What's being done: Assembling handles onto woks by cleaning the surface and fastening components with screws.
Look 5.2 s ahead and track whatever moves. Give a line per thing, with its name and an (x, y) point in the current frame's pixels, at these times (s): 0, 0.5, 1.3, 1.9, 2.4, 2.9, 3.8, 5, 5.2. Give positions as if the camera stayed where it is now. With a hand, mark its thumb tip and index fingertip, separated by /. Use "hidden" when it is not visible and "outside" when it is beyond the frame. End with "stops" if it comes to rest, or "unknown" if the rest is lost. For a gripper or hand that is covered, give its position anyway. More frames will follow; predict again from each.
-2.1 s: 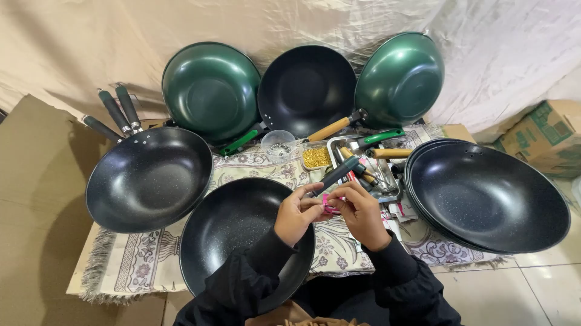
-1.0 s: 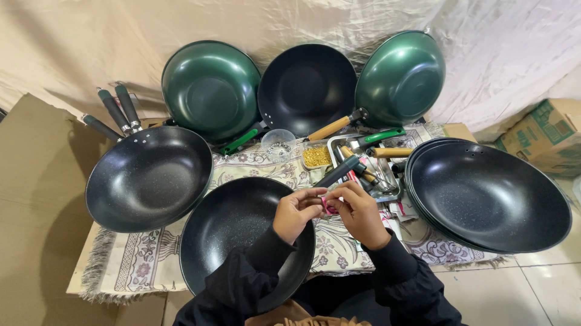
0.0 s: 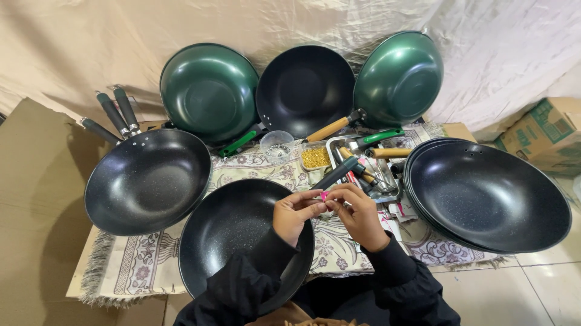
black speckled wok with dark handle: (241, 242) (241, 242) (241, 242) (241, 242) (241, 242) (241, 242) (241, 242) (243, 249) (243, 257)
small metal ring with pink tag: (325, 198) (328, 195) (327, 195) (327, 198) (329, 205) (332, 206) (351, 202) (358, 164) (351, 164)
left hand: (329, 206)/(323, 190) (330, 199)/(320, 188) (327, 196)/(317, 194) (328, 202)/(318, 190) (325, 206)/(318, 186) (327, 207)/(320, 188) (348, 201)/(340, 185) (329, 190)/(325, 179) (327, 195)/(322, 184)
right hand: (328, 200)/(326, 202) (333, 194)/(330, 194) (331, 193)/(327, 192) (329, 195)/(326, 193) (321, 219)/(322, 190) (327, 217)/(330, 188) (352, 203)/(353, 198) (354, 164)/(357, 163) (350, 163)/(350, 160)

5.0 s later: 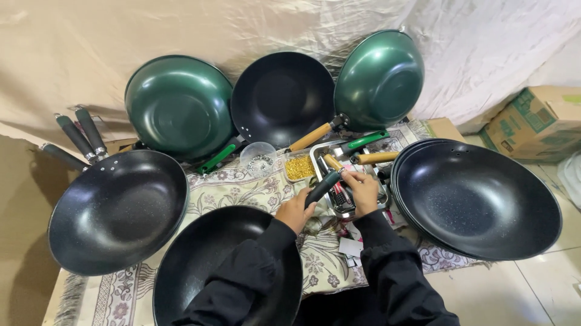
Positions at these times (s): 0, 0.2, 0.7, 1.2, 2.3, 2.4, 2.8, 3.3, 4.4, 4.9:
left hand: (315, 202)/(310, 191) (313, 208)/(308, 196) (326, 178)/(324, 170) (335, 174)/(330, 175) (329, 170)/(325, 172) (327, 169)/(324, 169) (326, 164)/(324, 166) (333, 166)/(331, 164) (335, 175)/(331, 164) (335, 178)/(333, 166)

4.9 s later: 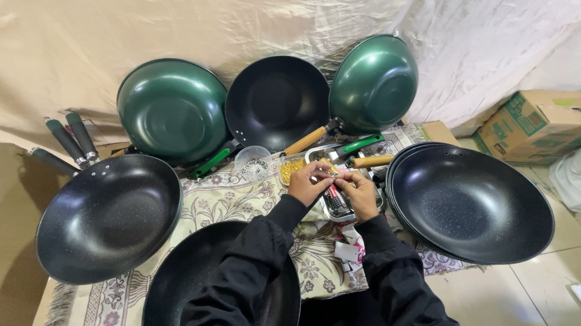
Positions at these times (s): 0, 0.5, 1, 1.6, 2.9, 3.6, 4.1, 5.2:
left hand: (332, 181)/(329, 168) (332, 181)/(331, 169) (332, 184)/(339, 178) (334, 186)/(335, 182) (333, 185)/(335, 182) (335, 188)/(331, 185) (333, 183)/(330, 173) (336, 180)/(327, 171)

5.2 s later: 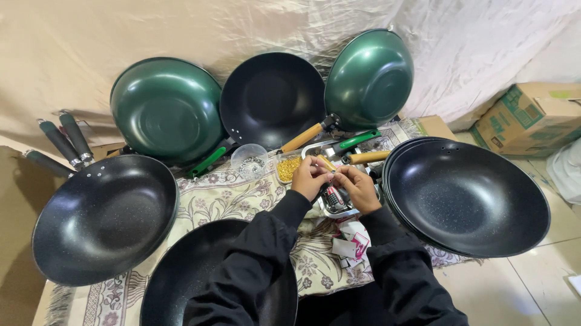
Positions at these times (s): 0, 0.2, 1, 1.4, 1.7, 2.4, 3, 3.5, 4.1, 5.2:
pale green cleaning rag: hidden hidden hidden hidden hidden hidden hidden hidden (313, 223) (308, 206)
left hand: (333, 176)/(324, 167) (332, 176)/(322, 167) (332, 175)/(326, 174) (332, 181)/(325, 174) (332, 182)/(332, 173) (333, 177)/(332, 176) (332, 177)/(330, 175) (328, 172)/(326, 166) (306, 222)/(295, 210) (292, 210)/(287, 200)
right hand: (335, 173)/(333, 175) (335, 174)/(333, 175) (334, 174)/(331, 177) (333, 181)/(331, 183) (334, 179)/(331, 181) (335, 175)/(334, 178) (337, 174)/(334, 177) (342, 168)/(340, 169) (334, 180)/(333, 173) (311, 203)/(311, 196)

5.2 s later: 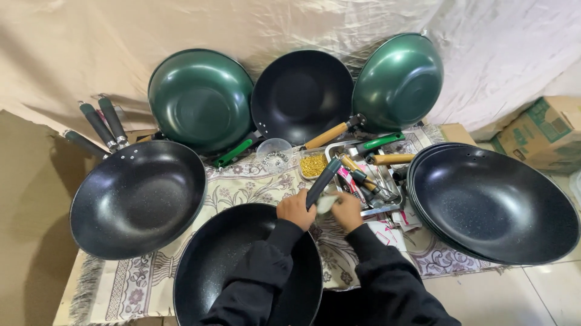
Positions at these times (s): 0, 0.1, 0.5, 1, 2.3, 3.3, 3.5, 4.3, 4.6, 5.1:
black speckled wok with dark handle: (247, 270) (247, 271) (248, 270) (248, 271) (248, 269) (257, 261) (266, 253) (284, 239) stops
pale green cleaning rag: (327, 203) (336, 194) (303, 189) (309, 183) (321, 165) (300, 197) (303, 191) (310, 190) (293, 198) (263, 219)
left hand: (312, 205)/(307, 196) (313, 207)/(306, 198) (313, 200)/(310, 202) (315, 206)/(308, 198) (317, 209)/(312, 200) (270, 196)/(265, 187) (280, 190)/(271, 182) (280, 176)/(281, 167) (262, 185)/(263, 171) (260, 190)/(266, 172)
right hand: (328, 201)/(329, 195) (343, 188)/(342, 182) (319, 193)/(312, 176) (324, 185)/(320, 170) (327, 164)/(329, 158) (304, 204)/(299, 192) (314, 194)/(313, 183) (318, 220)/(308, 200) (301, 238)/(294, 201) (251, 262)/(249, 237)

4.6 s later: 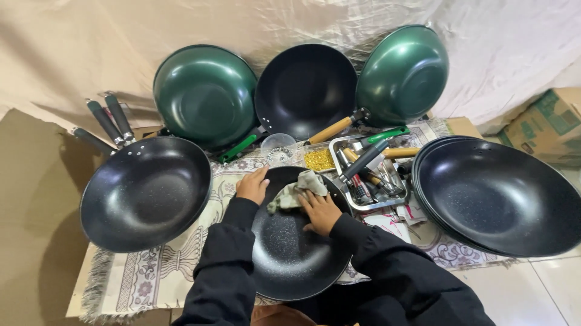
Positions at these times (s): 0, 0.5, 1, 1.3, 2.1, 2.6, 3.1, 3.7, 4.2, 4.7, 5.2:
pale green cleaning rag: (297, 192) (268, 213) (301, 255) (297, 223) (276, 186) (300, 210) (279, 262) (291, 216) (276, 231) (261, 223) (295, 223)
left hand: (267, 180)/(267, 166) (265, 184)/(270, 166) (259, 184)/(269, 165) (259, 186)/(270, 166) (259, 187)/(267, 166) (259, 187)/(266, 166) (258, 187)/(266, 165) (259, 187)/(265, 166) (269, 190)/(269, 168) (273, 252)/(287, 226) (308, 258)/(320, 239)
right hand: (305, 231)/(298, 195) (256, 255)/(254, 230) (307, 262)/(303, 254) (302, 211)/(300, 205) (271, 192)/(270, 190) (312, 197)/(312, 195) (277, 248)/(279, 243) (300, 213)/(303, 206) (308, 180)/(307, 178) (323, 180)/(327, 178) (324, 178)/(327, 179)

